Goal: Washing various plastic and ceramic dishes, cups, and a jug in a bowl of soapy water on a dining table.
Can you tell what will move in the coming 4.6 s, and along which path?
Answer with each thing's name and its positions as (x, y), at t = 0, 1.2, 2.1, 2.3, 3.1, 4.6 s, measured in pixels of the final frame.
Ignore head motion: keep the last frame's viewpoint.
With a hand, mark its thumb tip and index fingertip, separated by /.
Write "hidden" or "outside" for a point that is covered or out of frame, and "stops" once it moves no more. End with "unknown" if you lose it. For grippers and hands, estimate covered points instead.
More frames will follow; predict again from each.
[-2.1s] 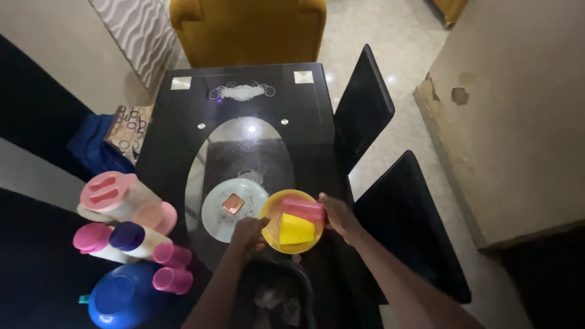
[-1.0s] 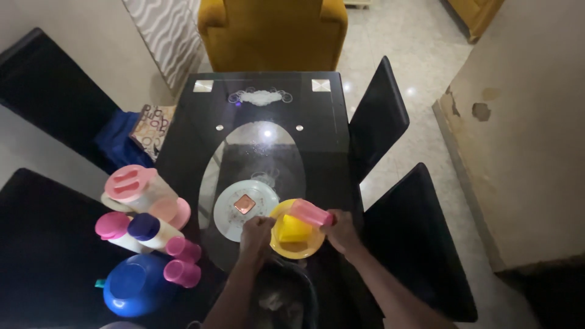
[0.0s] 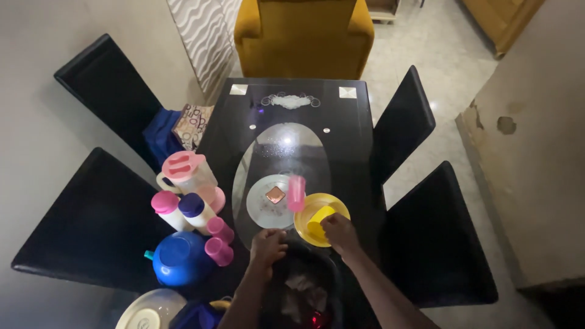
pink plastic cup: (296, 194) (312, 186) (262, 233) (242, 247) (253, 274) (273, 294)
grey-white dishcloth: (303, 296) (303, 296) (303, 296) (290, 297) (292, 285) (299, 309)
left hand: (285, 234)/(283, 232) (301, 185)/(290, 185) (253, 228)/(248, 224) (230, 244)/(233, 239) (234, 269)/(242, 269) (252, 286)/(261, 284)
right hand: (324, 223)/(325, 221) (322, 179)/(328, 173) (286, 246)/(282, 237) (274, 302)/(286, 281) (293, 281)/(298, 285) (297, 295)/(297, 301)

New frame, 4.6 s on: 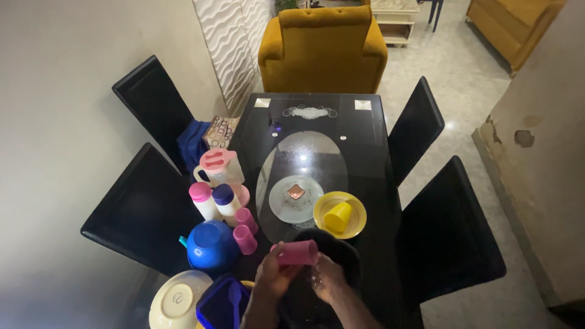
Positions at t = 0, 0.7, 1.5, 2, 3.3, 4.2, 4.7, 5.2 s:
pink plastic cup: (296, 253) (296, 253) (289, 258) (287, 249) (288, 245) (289, 232) (294, 238) (288, 233)
grey-white dishcloth: (317, 278) (316, 282) (309, 258) (293, 246) hidden hidden hidden hidden
left hand: (279, 244)/(285, 246) (280, 243)/(285, 248) (280, 244)/(297, 244) (278, 238)/(296, 241) (291, 231)/(293, 231) (282, 218)/(289, 206) (295, 219)/(291, 213) (299, 222)/(293, 227)
right hand: (316, 254)/(316, 258) (322, 255)/(317, 263) (302, 255)/(302, 243) (301, 266)/(295, 248) (282, 283)/(283, 250) (299, 260)/(292, 248) (293, 277)/(288, 256) (295, 271)/(295, 257)

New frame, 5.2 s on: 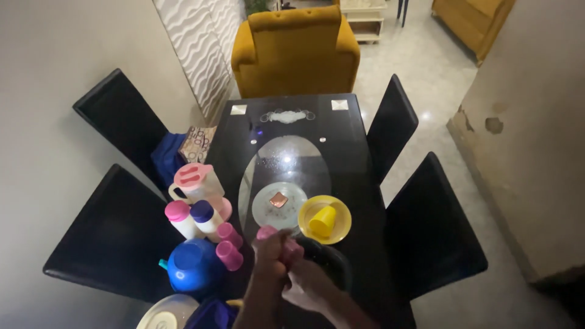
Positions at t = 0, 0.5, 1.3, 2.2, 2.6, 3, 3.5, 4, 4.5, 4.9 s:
pink plastic cup: (280, 243) (284, 232) (282, 234) (296, 247) (297, 251) (304, 252) (304, 244) (301, 250) (298, 256) (300, 248)
grey-white dishcloth: hidden hidden (290, 255) (315, 229) (325, 221) (313, 224) (313, 221) (324, 216) (321, 217) (316, 214)
left hand: (290, 231)/(285, 236) (291, 223)/(288, 220) (272, 217)/(288, 221) (303, 262)/(291, 239) (294, 254)/(304, 258) (308, 256)/(303, 241) (306, 255)/(294, 242) (314, 259)/(315, 257) (302, 253)/(310, 257) (317, 259)/(314, 248)
right hand: (288, 284)/(288, 269) (280, 259)/(280, 249) (288, 255)/(285, 255) (306, 227)/(298, 242) (316, 219)/(303, 236) (307, 221)/(303, 233) (309, 221)/(302, 239) (315, 217)/(308, 234) (313, 218)/(300, 232) (309, 216)/(300, 230)

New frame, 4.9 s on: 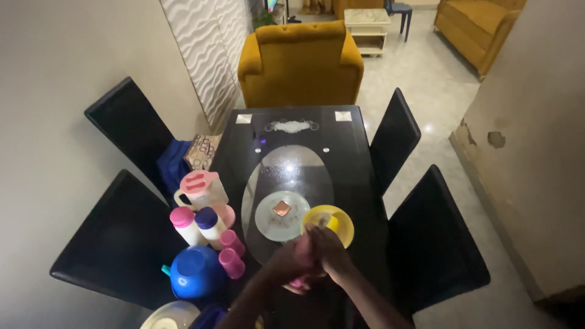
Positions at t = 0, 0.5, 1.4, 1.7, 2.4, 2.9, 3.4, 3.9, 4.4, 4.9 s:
pink plastic cup: (303, 259) (305, 258) (290, 282) (285, 282) (284, 291) (286, 278) stops
grey-white dishcloth: (319, 224) (315, 227) (314, 272) (303, 318) (316, 305) (316, 303) (315, 301) (306, 305) (314, 305) (318, 301)
left hand: (320, 269)/(317, 259) (309, 264)/(298, 232) (299, 280)/(294, 255) (284, 269)/(278, 268) (265, 269)/(271, 276) (265, 270)/(277, 272) (266, 270)/(279, 274) (287, 298)/(271, 266) (267, 276)/(276, 272) (283, 288)/(288, 285)
right hand: (312, 226)/(303, 240) (307, 251)/(305, 235) (309, 262)/(311, 263) (299, 319)/(298, 300) (319, 285)/(316, 289) (310, 290)/(303, 285) (315, 285)/(313, 281) (305, 290)/(303, 286) (315, 279)/(311, 288) (322, 279)/(320, 289)

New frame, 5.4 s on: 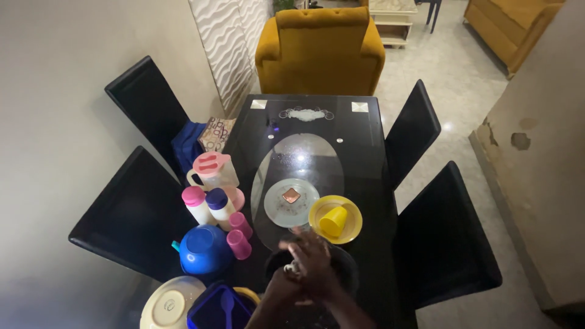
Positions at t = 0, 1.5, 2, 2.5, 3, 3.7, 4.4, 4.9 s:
pink plastic cup: (297, 256) (311, 214) (322, 232) (307, 247) (307, 241) (317, 232) (322, 234) (324, 233)
grey-white dishcloth: (293, 269) hidden hidden hidden (307, 220) (336, 248) (344, 248) (322, 269)
left hand: (314, 285)/(308, 280) (310, 213)/(300, 221) (307, 227)/(326, 243) (307, 227)/(309, 224) (319, 253)/(309, 240) (321, 242)/(320, 212) (327, 237)/(324, 204) (326, 251)/(317, 229)
right hand: (284, 256)/(290, 247) (325, 227)/(304, 226) (338, 202)/(313, 205) (304, 218)/(307, 205) (313, 220)/(303, 227) (308, 224)/(305, 222) (308, 224)/(305, 209) (321, 236)/(317, 233)

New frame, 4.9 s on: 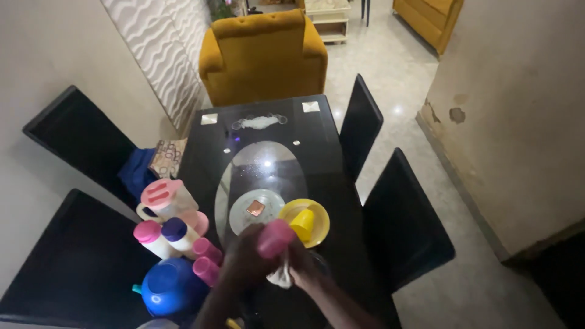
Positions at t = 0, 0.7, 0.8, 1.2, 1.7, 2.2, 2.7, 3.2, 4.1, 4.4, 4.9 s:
pink plastic cup: (275, 239) (255, 258) (253, 259) (235, 236) (220, 227) (215, 230) stops
grey-white dishcloth: (282, 274) (312, 302) stops
left hand: (279, 257)/(270, 236) (262, 276)/(243, 255) (258, 273)/(245, 258) (233, 277)/(223, 252) (218, 235)/(210, 226) (218, 246)/(214, 228) (204, 245)/(199, 238) (207, 262)/(196, 251) (236, 249)/(220, 233) (278, 238)/(269, 224) (303, 222)/(293, 215)
right hand: (277, 241)/(275, 239) (259, 274)/(248, 240) (246, 264)/(247, 241) (228, 240)/(227, 215) (213, 226)/(208, 209) (213, 228)/(204, 216) (227, 231)/(222, 212) (207, 251)/(200, 241) (262, 228)/(260, 222) (303, 219)/(301, 215) (316, 221)/(319, 212)

